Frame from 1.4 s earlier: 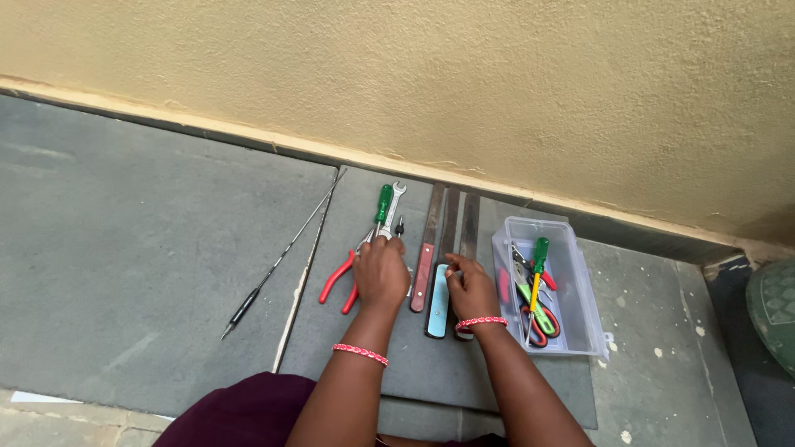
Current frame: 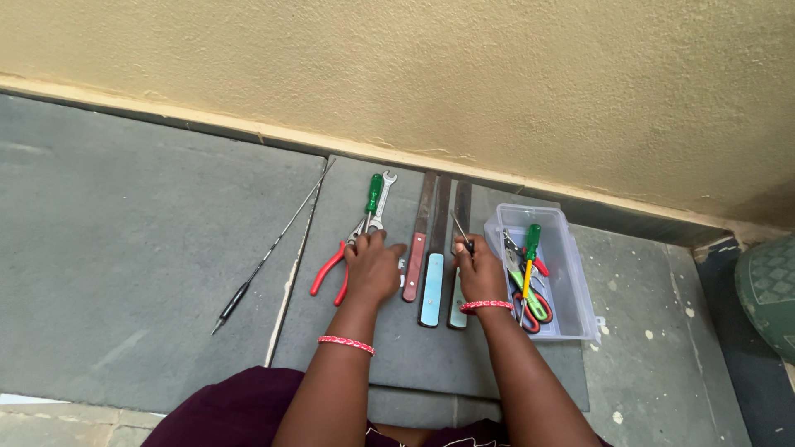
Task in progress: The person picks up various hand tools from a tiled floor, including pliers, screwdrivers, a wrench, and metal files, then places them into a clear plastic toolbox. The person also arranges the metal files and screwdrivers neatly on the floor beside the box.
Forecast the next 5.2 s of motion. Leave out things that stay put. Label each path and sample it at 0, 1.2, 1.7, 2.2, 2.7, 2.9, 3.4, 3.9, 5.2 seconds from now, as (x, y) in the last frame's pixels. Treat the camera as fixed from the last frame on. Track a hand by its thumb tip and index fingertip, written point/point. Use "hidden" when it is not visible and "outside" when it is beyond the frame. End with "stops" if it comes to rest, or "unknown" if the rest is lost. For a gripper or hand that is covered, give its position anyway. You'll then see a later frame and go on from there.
red-handled long-nose pliers: (344, 255) (344, 255) (344, 255) (344, 255) (344, 255) (344, 255) (344, 255) (344, 255) (321, 270)
small black-handled screwdriver: (466, 240) (468, 231) (442, 234) (534, 241) hidden hidden hidden hidden hidden
small dark metal tool: (402, 269) (426, 245) (434, 239) (444, 249) (447, 257) (452, 261) (520, 249) (513, 255) hidden
left hand: (396, 268)/(404, 247) (418, 237)/(422, 230) (439, 244)/(438, 235) (430, 242)/(436, 237) (430, 251)/(439, 243) (439, 252)/(446, 244) (426, 245)/(429, 228) (424, 244)/(425, 228) (354, 253)/(349, 234)
right hand: (457, 245)/(457, 242) (474, 240)/(459, 242) (446, 245)/(444, 238) (532, 251)/(529, 238) (540, 245)/(536, 229) (469, 254)/(467, 248) (519, 238)/(517, 233) (519, 260)/(516, 243) (415, 277)/(407, 260)

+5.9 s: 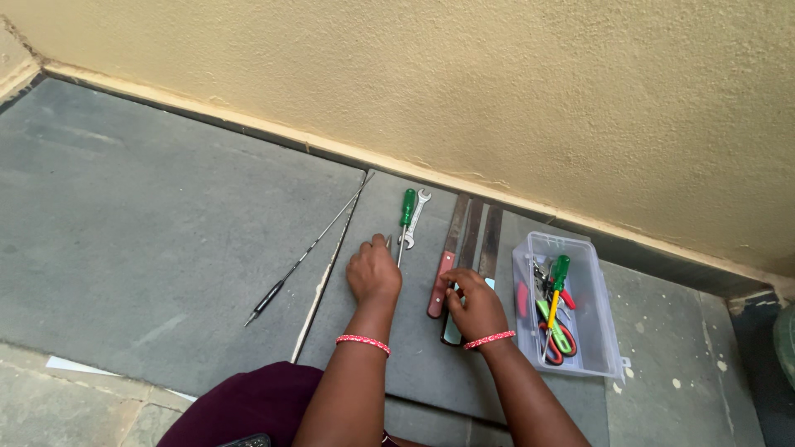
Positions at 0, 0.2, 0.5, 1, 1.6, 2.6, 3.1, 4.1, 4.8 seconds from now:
red-handled long-nose pliers: (385, 246) (393, 236) (436, 245) (476, 239) (478, 231) (484, 251) (476, 245) stops
left hand: (382, 253)/(379, 243) (393, 244)/(393, 228) (440, 230)/(435, 213) (468, 257)/(473, 236) (464, 254)/(464, 236) (489, 265)/(494, 241) (484, 263)/(483, 233) (484, 259)/(486, 242) (484, 265)/(491, 234)
right hand: (451, 292)/(444, 277) (450, 290)/(445, 276) (448, 274)/(437, 273) (485, 263)/(478, 252) (488, 262)/(486, 251) (486, 273)/(492, 258) (479, 276)/(485, 258) (480, 276)/(488, 260) (479, 275)/(488, 269)

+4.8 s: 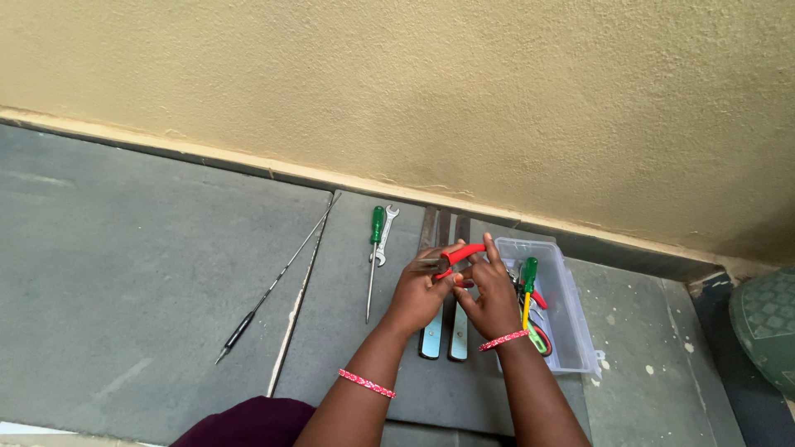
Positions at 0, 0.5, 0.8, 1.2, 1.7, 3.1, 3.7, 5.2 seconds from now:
red-handled long-nose pliers: (450, 262) (457, 250) (452, 244) (458, 258) (475, 266) (433, 270) (416, 267) (346, 278)
left hand: (458, 277)/(462, 245) (458, 267)/(455, 248) (440, 260)/(440, 240) (448, 267)/(450, 247) (459, 286)/(475, 269) (394, 229)/(439, 223) (427, 263)/(407, 236) (395, 286)/(385, 264)
right hand: (455, 286)/(463, 280) (456, 280)/(448, 275) (465, 274)/(450, 271) (469, 272)/(459, 262) (479, 270)/(472, 256) (451, 295)/(435, 286) (433, 292)/(420, 287) (435, 299)/(428, 283)

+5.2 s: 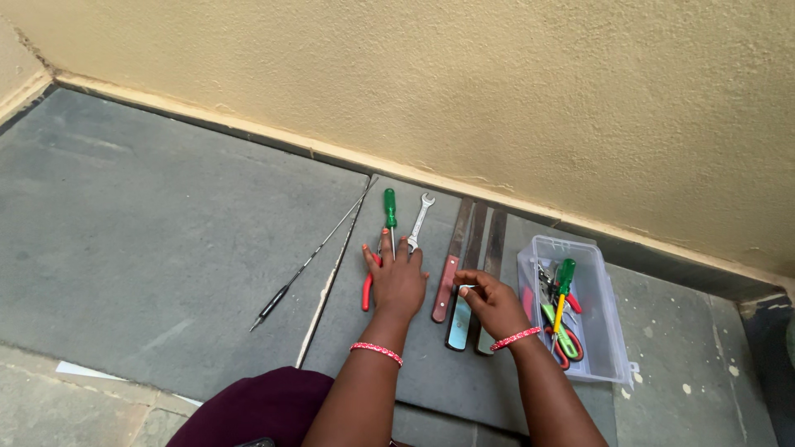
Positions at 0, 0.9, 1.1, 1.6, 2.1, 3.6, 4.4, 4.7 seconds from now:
silver open-ended wrench: (419, 223) (424, 238) (430, 245) (481, 252) (497, 259) (507, 261) (519, 268) (544, 265)
left hand: (424, 275)/(416, 252) (412, 270)/(412, 256) (407, 263)/(412, 257) (446, 232)/(448, 229) (455, 243)/(460, 233) (464, 247)/(471, 231) (481, 252)/(482, 239) (494, 277)/(498, 258)
right hand: (463, 291)/(458, 275) (462, 290)/(457, 275) (461, 292)/(457, 277) (496, 267)/(491, 257) (500, 268)/(488, 287) (491, 275)/(492, 270) (495, 272)/(484, 270) (528, 260)/(522, 258)

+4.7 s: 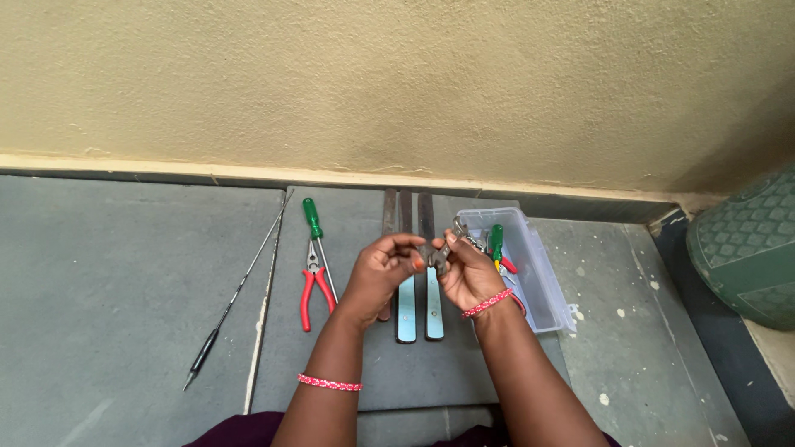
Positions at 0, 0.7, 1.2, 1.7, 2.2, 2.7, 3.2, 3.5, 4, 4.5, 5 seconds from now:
red-handled long-nose pliers: (313, 274) (313, 274) (313, 274) (313, 274) (313, 274) (313, 274) (313, 274) (313, 274) (307, 273) (309, 271) (371, 249)
silver open-ended wrench: (447, 246) (464, 232) (492, 264) (487, 264) (466, 255) stops
left hand: (421, 263)/(422, 243) (429, 272)/(439, 248) (420, 276)/(425, 249) (419, 278)/(424, 252) (413, 280)/(417, 256) (412, 281)/(413, 258) (354, 269)/(350, 248) (331, 279)/(319, 258) (321, 271)/(314, 259) (324, 272)/(307, 243) (382, 250)/(370, 217)
right hand: (452, 236)/(447, 236) (458, 232)/(450, 220) (482, 268)/(488, 260) (475, 270)/(486, 258) (501, 259)/(497, 245) (478, 293)/(483, 270) (498, 236)/(498, 225) (440, 255)/(438, 242) (419, 269)/(416, 258) (411, 273)/(409, 261) (393, 279)/(389, 264)

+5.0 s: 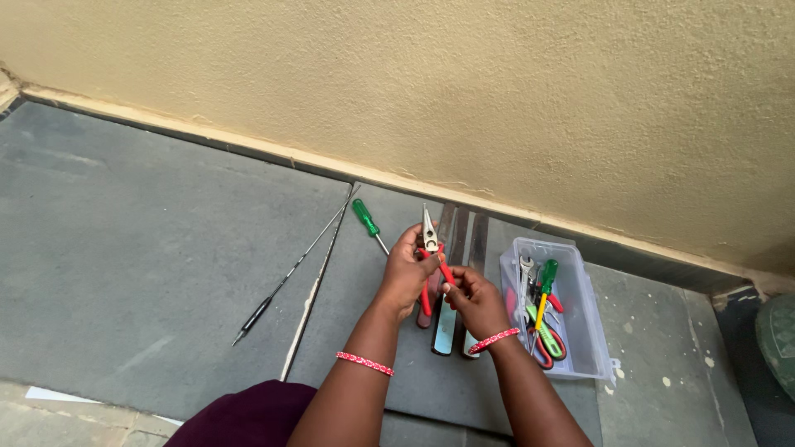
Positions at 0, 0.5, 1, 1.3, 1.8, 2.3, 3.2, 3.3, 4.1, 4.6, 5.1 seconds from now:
red-handled long-nose pliers: (431, 255) (438, 255) (437, 256) (435, 256) (433, 258) (406, 279) (379, 299) (381, 298) (392, 314) stops
long thin metal rod with black handle: (296, 267) (296, 267) (296, 267) (296, 267) (296, 267) (296, 267) (316, 228) (328, 213) (383, 215) (412, 235) (429, 234)
left hand: (442, 258)/(437, 224) (447, 258)/(445, 223) (445, 259)/(442, 226) (445, 259)/(443, 226) (440, 256)/(438, 227) (341, 252)/(322, 233) (317, 245)/(312, 227) (330, 236)/(329, 217) (395, 226)/(392, 216) (403, 227)/(406, 223) (401, 226)/(404, 217)
right hand: (444, 288)/(443, 274) (446, 286)/(444, 273) (447, 288)/(445, 274) (445, 290)/(441, 275) (439, 291)/(434, 279) (416, 306)/(412, 299) (391, 320)/(389, 316) (392, 321)/(389, 315) (427, 309)/(425, 298) (507, 265)/(514, 251) (532, 258)/(538, 249)

